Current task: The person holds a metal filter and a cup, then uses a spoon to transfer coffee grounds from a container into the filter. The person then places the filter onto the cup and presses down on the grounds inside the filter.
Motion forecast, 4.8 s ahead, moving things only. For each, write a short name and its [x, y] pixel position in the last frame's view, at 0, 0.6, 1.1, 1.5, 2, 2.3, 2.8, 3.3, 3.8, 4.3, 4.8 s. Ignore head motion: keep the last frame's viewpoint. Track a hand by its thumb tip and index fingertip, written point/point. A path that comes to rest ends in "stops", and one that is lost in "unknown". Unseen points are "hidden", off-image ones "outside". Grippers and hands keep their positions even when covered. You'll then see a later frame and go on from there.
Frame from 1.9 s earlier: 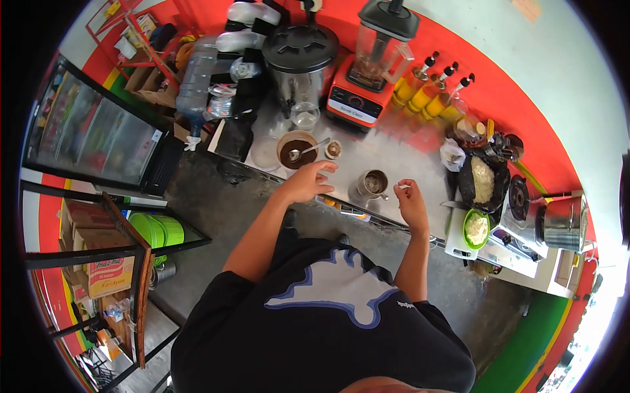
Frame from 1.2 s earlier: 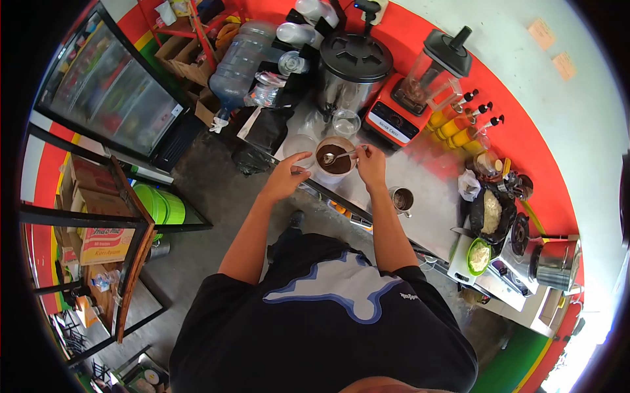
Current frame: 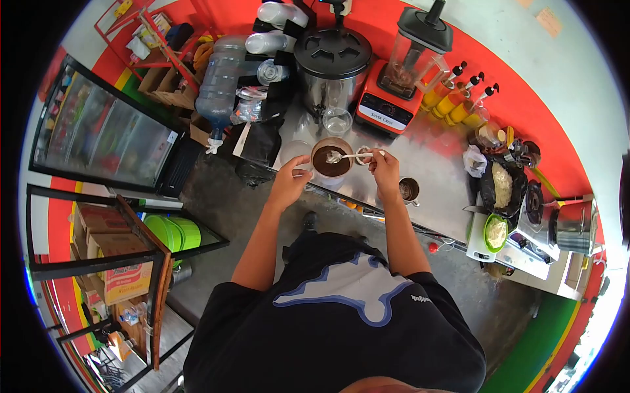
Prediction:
metal spoon: [348, 156] [430, 177] [434, 191] [430, 193] [435, 187] [416, 163] [338, 147] [349, 153] stops
left hand: [311, 172]/[309, 155] [371, 167]/[377, 154] [399, 191]/[409, 177] [399, 190]/[407, 178] [395, 184]/[404, 171] [369, 164]/[375, 152] [317, 157]/[319, 147] [347, 162]/[351, 153] [390, 205]/[412, 170] [386, 209]/[392, 180] [400, 210]/[403, 192]
right hand: [375, 148]/[366, 150] [457, 182]/[450, 179] [454, 191]/[447, 190] [439, 195]/[438, 193] [447, 192]/[446, 191] [437, 166]/[433, 165] [356, 133]/[353, 135] [378, 148]/[379, 142] [421, 202]/[426, 198] [412, 204]/[416, 201] [415, 198]/[409, 205]

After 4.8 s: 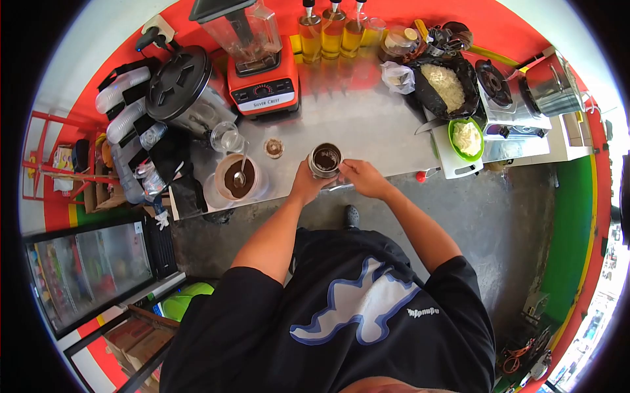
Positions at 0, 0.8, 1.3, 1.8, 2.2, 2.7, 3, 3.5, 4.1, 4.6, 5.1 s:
metal coffee filter with handle: [326, 158] [328, 158] [321, 147] [321, 141] [322, 142] [318, 142] [314, 148] [318, 148] [317, 142] [318, 145] [321, 148]
left hand: [338, 180]/[333, 159] [338, 171]/[321, 153] [329, 160]/[313, 143] [324, 160]/[311, 143] [325, 160]/[311, 144] [325, 159]/[310, 146] [319, 160]/[310, 149] [317, 160]/[309, 144] [331, 158]/[313, 145] [324, 160]/[311, 144] [323, 158]/[313, 142]
right hand: [341, 162]/[343, 171] [345, 155]/[350, 164] [334, 148]/[341, 158] [334, 143]/[343, 154] [333, 146]/[344, 157] [332, 144]/[341, 156] [328, 150]/[338, 160] [331, 155]/[341, 163] [330, 141]/[334, 156] [330, 149]/[337, 161] [336, 153]/[343, 165]

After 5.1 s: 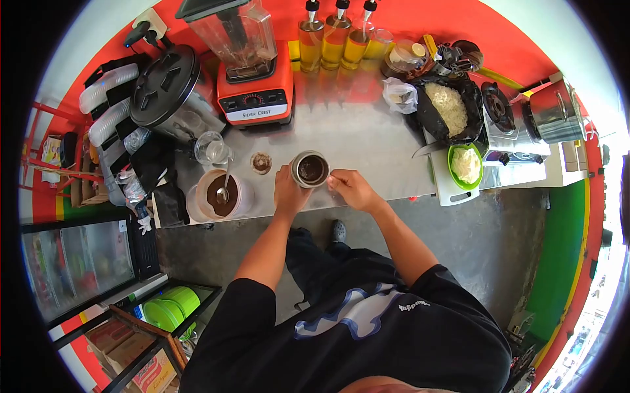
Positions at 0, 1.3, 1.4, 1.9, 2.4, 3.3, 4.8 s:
metal coffee filter with handle: [311, 169] [308, 157] [303, 165] [298, 171] [296, 169] [301, 158] [300, 165]
left hand: [312, 178]/[304, 160] [321, 180]/[304, 176] [320, 179]/[304, 175] [313, 178]/[301, 165] [310, 176]/[300, 163] [315, 175]/[298, 165] [308, 174]/[292, 158]
right hand: [327, 177]/[333, 190] [319, 161]/[326, 177] [318, 165]/[323, 178] [312, 177]/[325, 184] [308, 180]/[321, 186] [316, 156]/[325, 174] [313, 174]/[325, 184]

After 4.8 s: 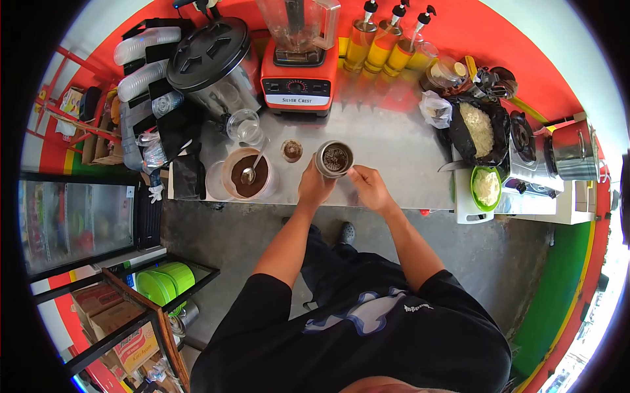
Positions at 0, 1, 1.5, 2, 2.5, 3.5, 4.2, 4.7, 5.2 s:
left hand: [339, 170]/[325, 151] [336, 171]/[325, 152] [348, 181]/[337, 161] [347, 178]/[334, 158] [346, 175]/[333, 156] [335, 170]/[322, 148] [347, 180]/[333, 161] stops
right hand: [347, 170]/[356, 182] [352, 166]/[350, 181] [354, 158]/[357, 175] [352, 152]/[358, 168] [348, 151]/[355, 164] [350, 166]/[357, 181] [354, 170]/[357, 182] [350, 176]/[356, 186] [349, 176]/[354, 186]

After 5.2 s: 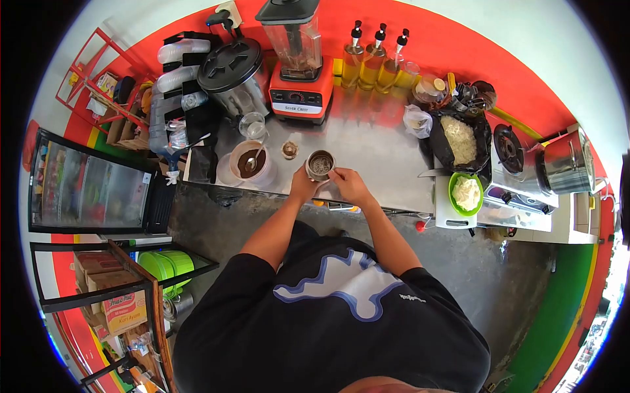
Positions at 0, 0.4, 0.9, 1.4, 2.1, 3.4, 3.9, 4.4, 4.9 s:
metal coffee filter with handle: [320, 164] [321, 162] [322, 164] [322, 161] [323, 160] [335, 151] [355, 159] [344, 155] [318, 149]
left hand: [329, 177]/[319, 160] [328, 177]/[318, 161] [328, 178]/[318, 163] [327, 176]/[318, 160] [328, 178]/[321, 160] [326, 180]/[321, 150] [323, 173]/[318, 150] [321, 182]/[319, 155] [295, 179]/[298, 162]
right hand: [330, 169]/[335, 179] [332, 164]/[339, 174] [330, 168]/[338, 178] [332, 164]/[339, 174] [332, 165]/[339, 178] [345, 163]/[342, 170] [366, 169]/[362, 179] [354, 167]/[350, 174] [330, 158]/[328, 166]

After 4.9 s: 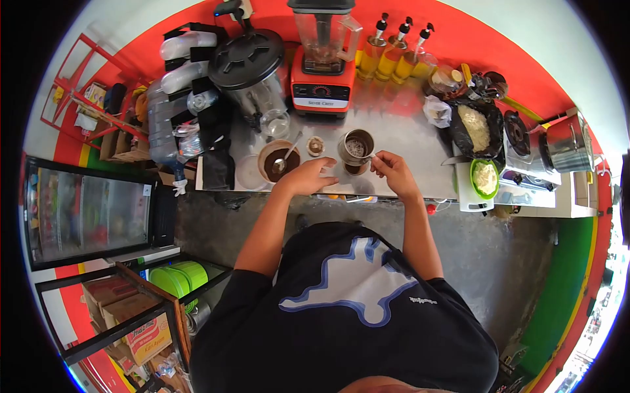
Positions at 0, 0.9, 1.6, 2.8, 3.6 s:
metal coffee filter with handle: [357, 146] [233, 169] [226, 170] [240, 170] [231, 173]
small round metal filter press: [316, 146] [316, 146] hidden [314, 146] [230, 173]
left hand: [336, 179]/[333, 160] [232, 188]/[222, 171] [234, 180]/[220, 159] [245, 175]/[236, 154] [222, 170]/[216, 158]
right hand: [373, 155]/[370, 163] [247, 172]/[254, 180] [237, 178]/[240, 171] [310, 145]/[314, 130] [277, 111]/[279, 82]

